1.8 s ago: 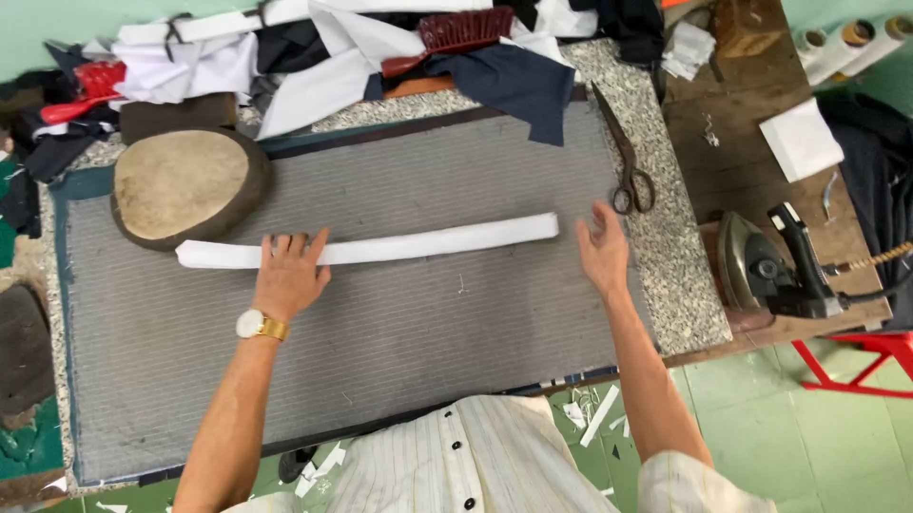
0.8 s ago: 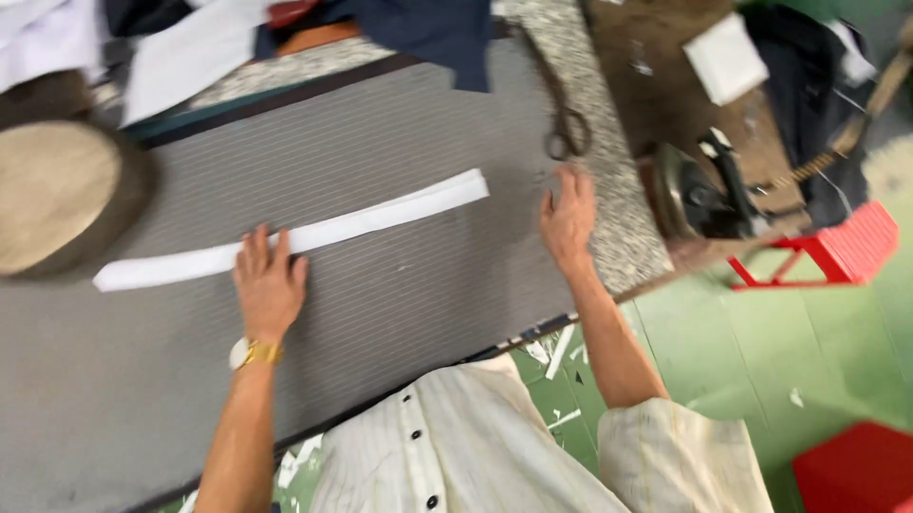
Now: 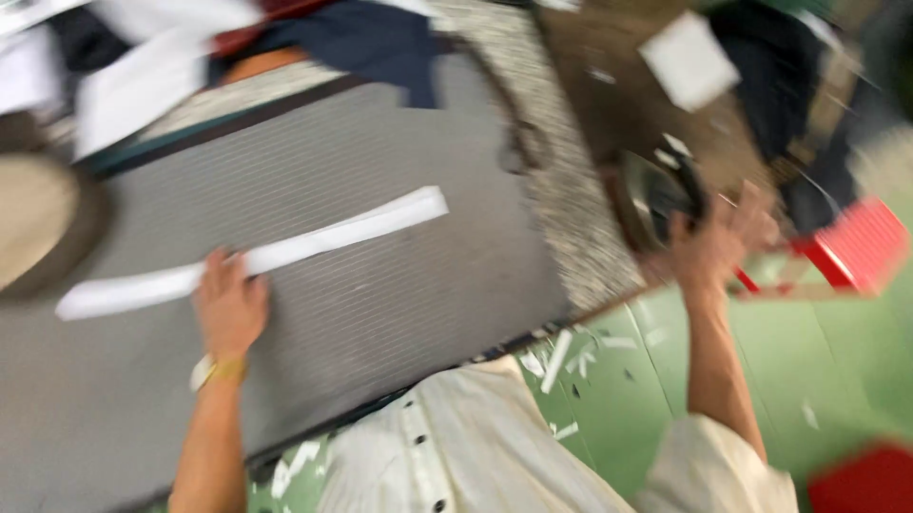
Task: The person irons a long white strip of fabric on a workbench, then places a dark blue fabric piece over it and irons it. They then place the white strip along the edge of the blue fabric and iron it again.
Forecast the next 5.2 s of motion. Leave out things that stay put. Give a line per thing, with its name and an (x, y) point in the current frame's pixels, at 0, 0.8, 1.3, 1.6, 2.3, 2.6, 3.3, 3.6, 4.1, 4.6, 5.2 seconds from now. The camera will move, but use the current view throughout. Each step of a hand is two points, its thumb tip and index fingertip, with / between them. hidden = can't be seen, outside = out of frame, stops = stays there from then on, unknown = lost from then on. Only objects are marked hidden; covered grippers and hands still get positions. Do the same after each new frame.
large dark blue fabric piece: (88, 40) (88, 40) (88, 40) (88, 40) (88, 40) (88, 40) (111, 34) outside outside (204, 240) (294, 259)
left hand: (259, 282)/(242, 256) (258, 293)/(236, 263) (233, 298)/(214, 265) (222, 296)/(210, 262) (180, 265)/(189, 249) (92, 169)/(87, 150) (83, 22)/(81, 35) outside outside (291, 284)/(275, 264) (254, 286)/(231, 280)
right hand: (680, 218)/(714, 191) (274, 264)/(271, 226) (314, 254)/(323, 200) (310, 245)/(309, 201) (317, 237)/(316, 199) (311, 235)/(309, 198) (313, 236)/(311, 201) (310, 230)/(309, 195) (311, 232)/(312, 199) (347, 221)/(333, 193) (314, 275)/(336, 229)

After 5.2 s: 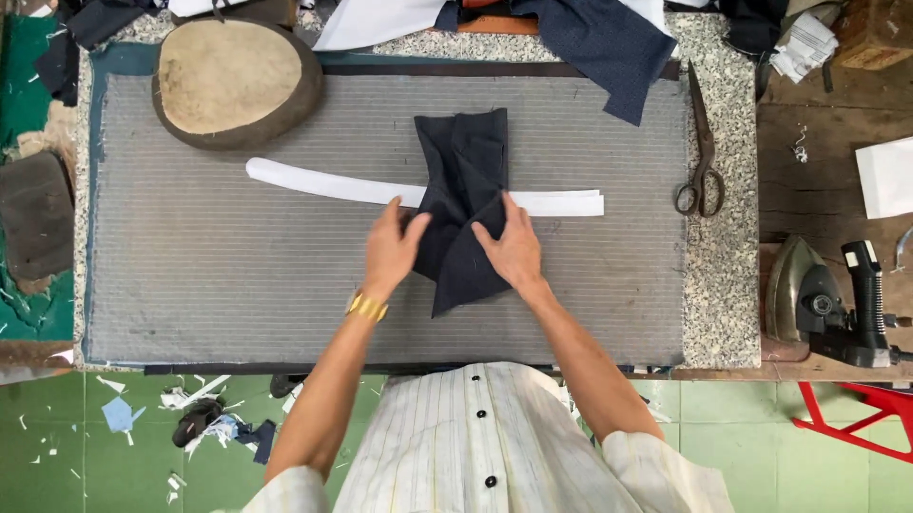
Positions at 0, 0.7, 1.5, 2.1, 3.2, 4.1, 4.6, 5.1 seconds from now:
long white fabric strips: (415, 197) (415, 197) (415, 197) (415, 197) (415, 197) (415, 197) (420, 198) (550, 78)
large dark blue fabric piece: (464, 204) (453, 228) (451, 227) (465, 257) (453, 274) (404, 282) (386, 305) (395, 286)
narrow dark blue fabric scrap: hidden (588, 232) (574, 105) stops
left hand: (427, 213)/(401, 200) (363, 247)/(346, 239) (387, 242)/(379, 240) (306, 275)/(313, 278) (268, 164)/(240, 168) (435, 259)/(435, 249) (325, 286)/(332, 282) (441, 290)/(453, 287)
right hand: (473, 225)/(504, 192) (607, 277)/(614, 263) (488, 247)/(521, 202) (636, 288)/(645, 267) (597, 246)/(602, 232) (447, 298)/(439, 283) (508, 204)/(511, 209) (619, 114)/(639, 82)

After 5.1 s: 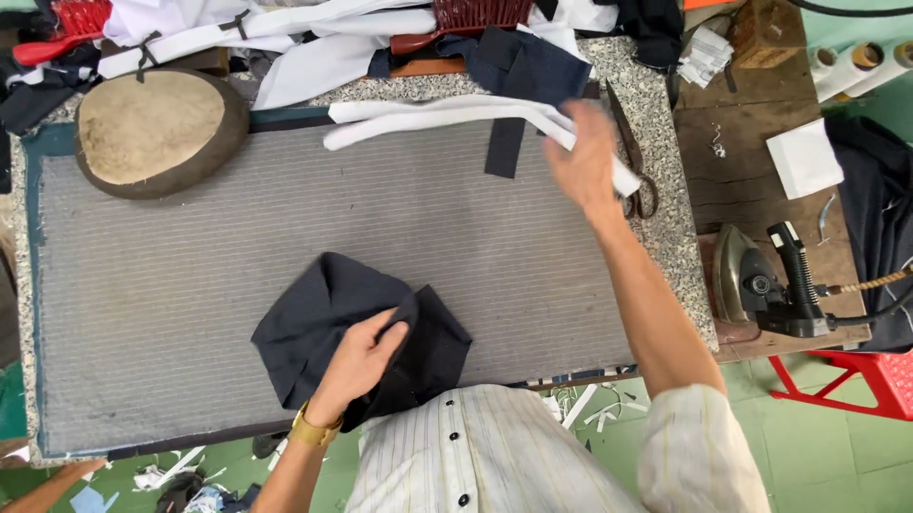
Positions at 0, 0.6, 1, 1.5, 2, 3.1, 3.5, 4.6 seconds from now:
large dark blue fabric piece: (357, 328) (416, 362) (379, 364) (431, 333) (353, 186) (400, 262) stops
left hand: (404, 324)/(416, 319) (404, 410)/(415, 403) (402, 436)/(432, 394) (335, 372)/(351, 313) (65, 253)/(67, 270) (298, 385)/(309, 352) (250, 323)/(220, 315) (224, 352)/(223, 338)
right hand: (549, 136)/(562, 106) (451, 352)/(408, 324) (451, 353)/(413, 313) (579, 286)/(565, 273) (621, 177)/(602, 148) (613, 293)/(595, 271) (528, 241)/(531, 217) (496, 169)/(505, 138)

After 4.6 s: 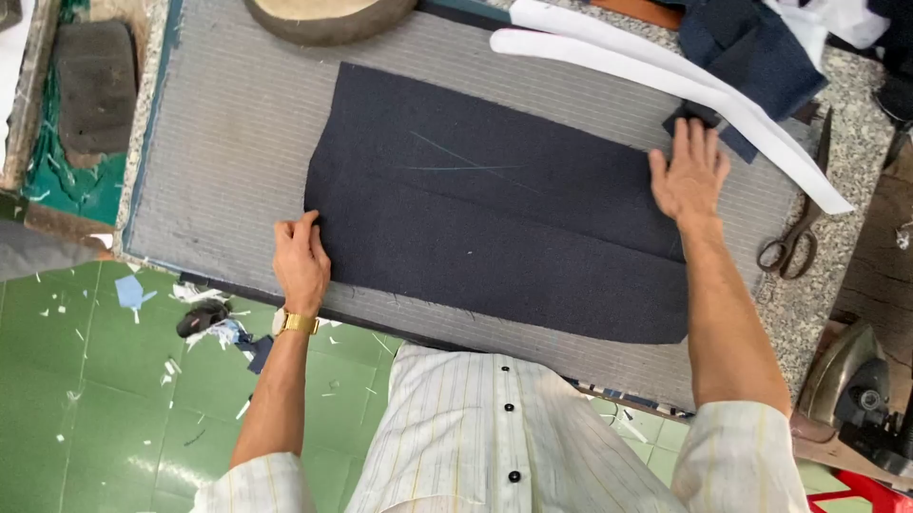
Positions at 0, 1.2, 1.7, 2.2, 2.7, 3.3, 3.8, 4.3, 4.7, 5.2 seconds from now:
steam iron with black handle: (863, 396) (863, 396) (863, 396) (863, 396) (882, 397) (892, 429) (592, 338) (485, 243) (662, 291) (718, 321)
left hand: (312, 228)/(315, 215) (484, 223)/(479, 183) (509, 250)/(511, 214) (428, 237)/(407, 207) (540, 263)/(527, 226) (540, 261)/(527, 224) (452, 244)/(441, 213) (344, 232)/(309, 212) (346, 232)/(314, 218) (341, 239)/(316, 223)
right hand: (654, 153)/(681, 121) (661, 285)/(701, 268) (632, 308)/(669, 277) (881, 375)/outside (905, 365)/(905, 384) outside (553, 318)/(584, 300) (434, 222)/(457, 204) (660, 246)/(672, 247) (715, 265)/(752, 269)

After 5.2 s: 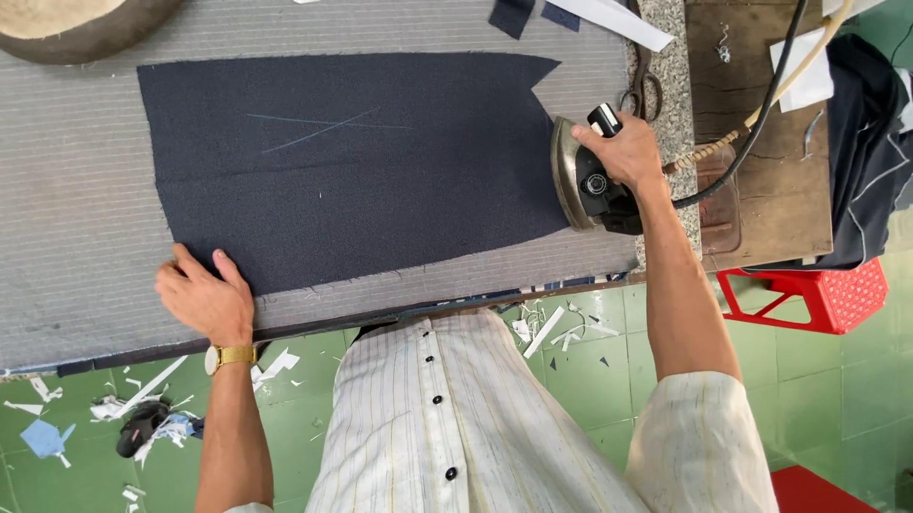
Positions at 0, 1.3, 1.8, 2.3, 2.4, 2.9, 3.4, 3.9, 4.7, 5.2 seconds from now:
steam iron with black handle: (599, 177) (397, 163) (596, 167) (418, 203) (350, 208) (155, 174) (300, 119) (538, 112) (218, 236) (215, 291)
left hand: (213, 250)/(178, 246) (208, 252)/(172, 242) (215, 256)/(176, 243) (188, 269)/(169, 247) (182, 266)/(161, 249) (123, 279)/(92, 269) (121, 279)/(96, 266) (126, 280)/(101, 266) (103, 303)/(95, 285) (126, 301)/(126, 295)
right hand: (573, 126)/(607, 120) (354, 124)/(376, 123) (591, 113)/(614, 127) (386, 183)/(413, 164) (309, 205)/(336, 182) (101, 167)/(138, 153) (263, 68)/(294, 68) (544, 47)/(560, 68) (161, 239)/(188, 217) (157, 310)/(174, 295)

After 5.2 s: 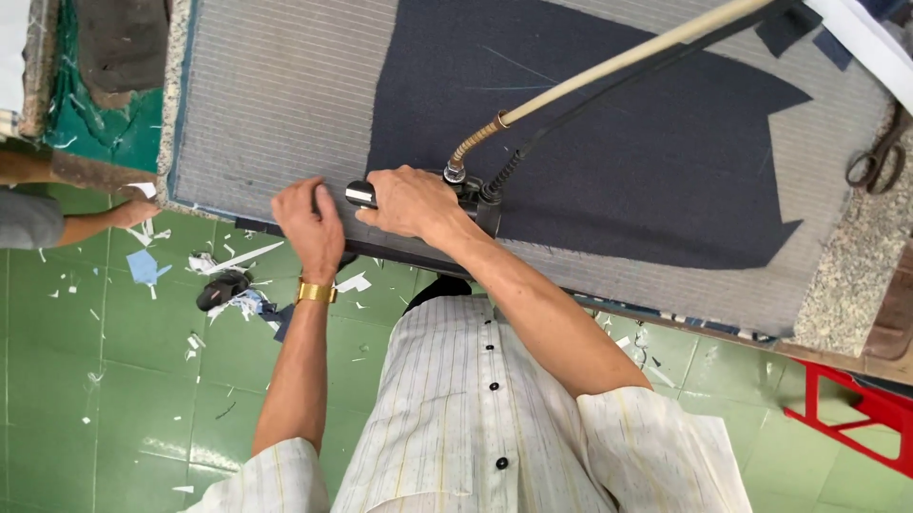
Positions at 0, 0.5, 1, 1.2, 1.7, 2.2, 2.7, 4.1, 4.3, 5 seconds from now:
steam iron with black handle: (425, 211) (607, 204) (784, 238) (765, 245) (517, 205) (505, 62) (718, 121) (475, 203) (537, 218) (815, 251)
left hand: (323, 187)/(323, 182) (386, 180)/(371, 180) (365, 191)/(348, 180) (358, 189)/(339, 180) (348, 177)/(333, 173) (341, 179)/(330, 176) (351, 180)/(340, 176) (348, 179)/(338, 173) (350, 180)/(340, 175) (355, 184)/(349, 179)
right hand: (367, 209)/(378, 200) (568, 178)/(580, 169) (800, 181)/(807, 207) (762, 186)/(778, 221) (451, 198)/(473, 186) (460, 4)/(482, 24) (725, 52)/(726, 78) (412, 201)/(425, 187) (482, 205)/(493, 195) (831, 197)/(843, 224)

